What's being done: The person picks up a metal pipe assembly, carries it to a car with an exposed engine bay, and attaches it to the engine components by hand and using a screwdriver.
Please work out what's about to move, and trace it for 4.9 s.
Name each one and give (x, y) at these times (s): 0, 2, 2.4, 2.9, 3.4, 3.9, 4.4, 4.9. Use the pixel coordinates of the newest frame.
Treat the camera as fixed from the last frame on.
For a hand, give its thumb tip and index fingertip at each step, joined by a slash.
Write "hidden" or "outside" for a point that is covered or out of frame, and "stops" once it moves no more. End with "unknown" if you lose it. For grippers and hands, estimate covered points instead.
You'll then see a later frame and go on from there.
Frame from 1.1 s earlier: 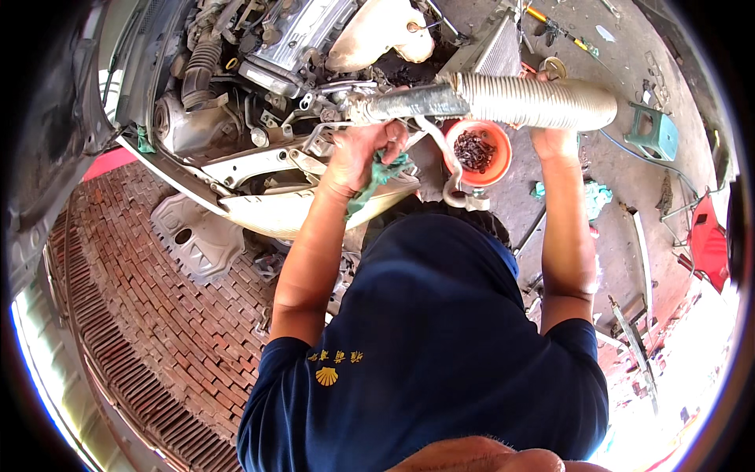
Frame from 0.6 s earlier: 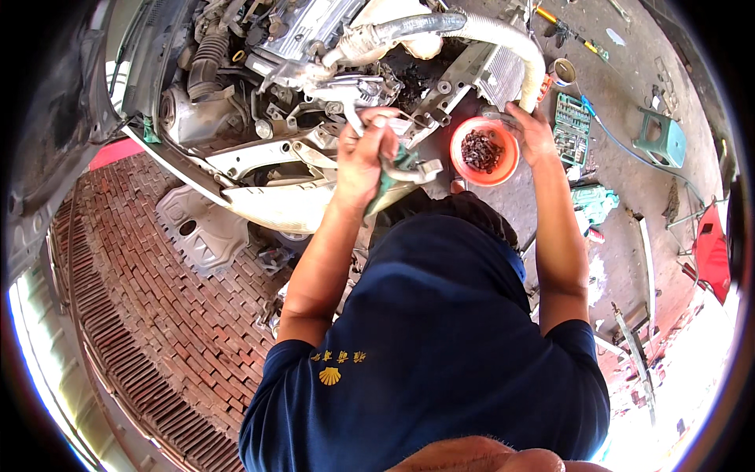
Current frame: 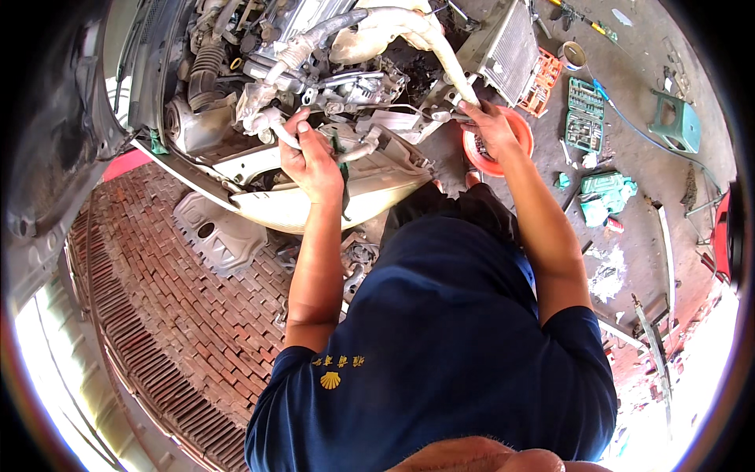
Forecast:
metal pipe and hose assembly: (330, 26) (428, 13) (440, 16) (475, 63) (466, 74) (489, 136) (568, 139) (586, 167)
green rag: (343, 179) (386, 159) (378, 162) (370, 173) (360, 173) (333, 192) (377, 181) (381, 184)
left hand: (303, 124)/(308, 112) (369, 81)/(382, 96) (357, 85)/(372, 102) (398, 93)/(399, 112) (376, 101)/(383, 115) (403, 161)/(393, 165) (463, 200)/(462, 173) (462, 192)/(469, 178)
right hand: (462, 102)/(463, 101) (504, 124)/(505, 123) (489, 119)/(486, 120) (470, 104)/(469, 99) (468, 97)/(472, 89) (487, 92)/(490, 80) (527, 57)/(526, 38) (567, 47)/(569, 20)

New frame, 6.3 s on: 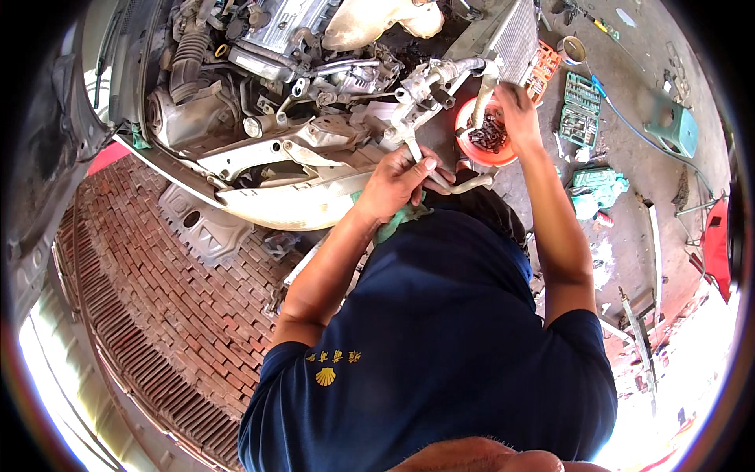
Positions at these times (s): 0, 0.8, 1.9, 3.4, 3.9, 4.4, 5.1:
metal pipe and hose assembly: (458, 67) (447, 70) (445, 59) (419, 46) (400, 62) (404, 46) (437, 15)
green rag: (395, 221) (369, 212) (427, 198) (430, 188) (439, 159) (435, 144) (430, 115)
left hand: (431, 159)/(438, 164) (403, 158)/(411, 162) (436, 138)/(431, 133) (405, 124)/(414, 127) (387, 133)/(402, 138) (385, 121)/(398, 122) (388, 109)/(398, 102)
right hand: (500, 86)/(498, 84) (476, 101)/(492, 67) (460, 50)/(459, 33) (436, 43)/(436, 29) (431, 60)/(431, 44) (438, 86)/(440, 81) (436, 66)/(447, 69)

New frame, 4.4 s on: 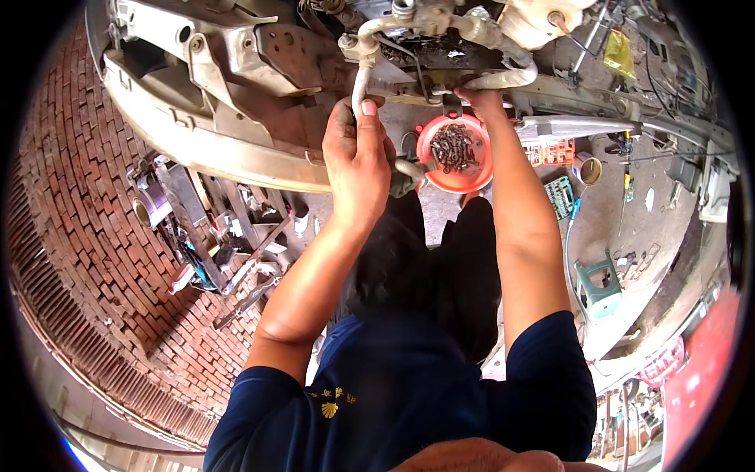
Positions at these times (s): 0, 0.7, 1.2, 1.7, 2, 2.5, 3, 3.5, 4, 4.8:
metal pipe and hose assembly: (478, 31) (550, 49) (553, 40) (547, 45) (535, 26) (527, 23) (516, 20) (506, 23) (514, 27) (519, 30)
green rag: (401, 183) (434, 159) (415, 154) (401, 154) (396, 148) stops
left hand: (368, 101)/(383, 111) (388, 97)/(409, 94) (374, 92)/(399, 92) (365, 98)/(391, 93) (354, 96)/(382, 90) (349, 93)/(380, 88) stops
right hand: (457, 87)/(462, 84) (476, 70)/(480, 80) (439, 45)/(441, 49) (432, 40)/(428, 42) (430, 41)/(427, 43) (432, 40)/(427, 43) stops

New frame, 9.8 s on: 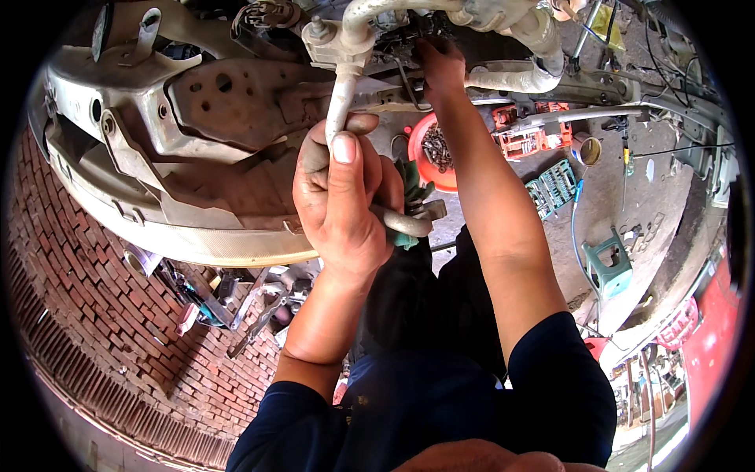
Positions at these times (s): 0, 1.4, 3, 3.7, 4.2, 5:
metal pipe and hose assembly: (528, 24) (526, 25) (518, 29) (518, 72) (527, 83) (514, 42)
green rag: (409, 198) hidden (412, 199) (397, 240) (395, 246) (406, 206)
right hand: (418, 40)/(419, 38) (422, 38)/(421, 36) (419, 41)/(423, 35) (421, 41)/(411, 38) (415, 47)/(410, 42) (428, 136)/(429, 127)

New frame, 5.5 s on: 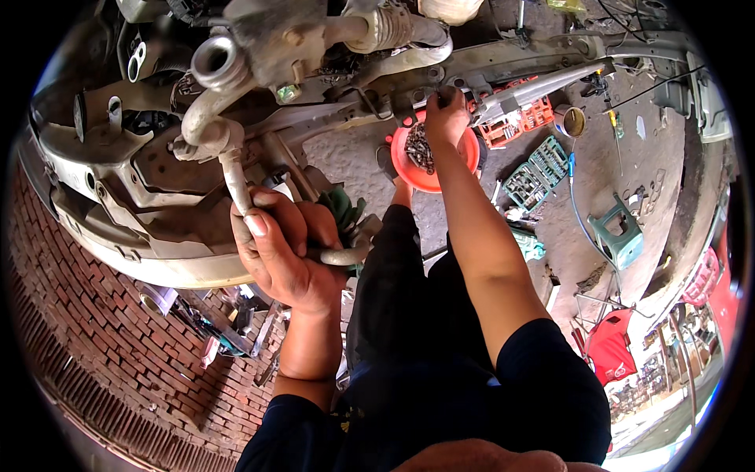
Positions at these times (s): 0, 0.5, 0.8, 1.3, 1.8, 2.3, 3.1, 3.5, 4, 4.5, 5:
metal pipe and hose assembly: (377, 29) (393, 32) (396, 26) outside outside outside (521, 31) (580, 177) (574, 347) (623, 312) (572, 384)
green rag: (342, 212) (355, 205) (388, 209) (342, 241) (335, 252) (369, 178) (360, 269) (414, 316) (429, 390) (382, 396) (380, 449)
blue-handled air blow gun with long nozzle: (571, 164) (571, 164) (571, 164) (571, 164) (571, 162) (594, 234) (537, 440) (480, 392) (484, 370) (525, 398) (580, 379)
left hand: (245, 219)/(270, 187) (242, 230)/(276, 189) (291, 210)/(318, 184) (286, 97)/(305, 113) (319, 96)/(274, 100) (295, 47)/(291, 51) (245, 198)/(293, 202) (337, 267)/(372, 280) (378, 391)/(408, 389) (262, 405)/(319, 421) outside/(414, 425)
right hand: (434, 94)/(443, 91) (430, 89)/(452, 87) (463, 174)/(477, 165) (543, 180)/(547, 182) (559, 149)/(566, 149) (590, 230)/(593, 222) (512, 414)/(516, 416) (463, 377)/(470, 360) (467, 356)/(476, 340) (516, 380)/(519, 380) (568, 382)/(569, 366)

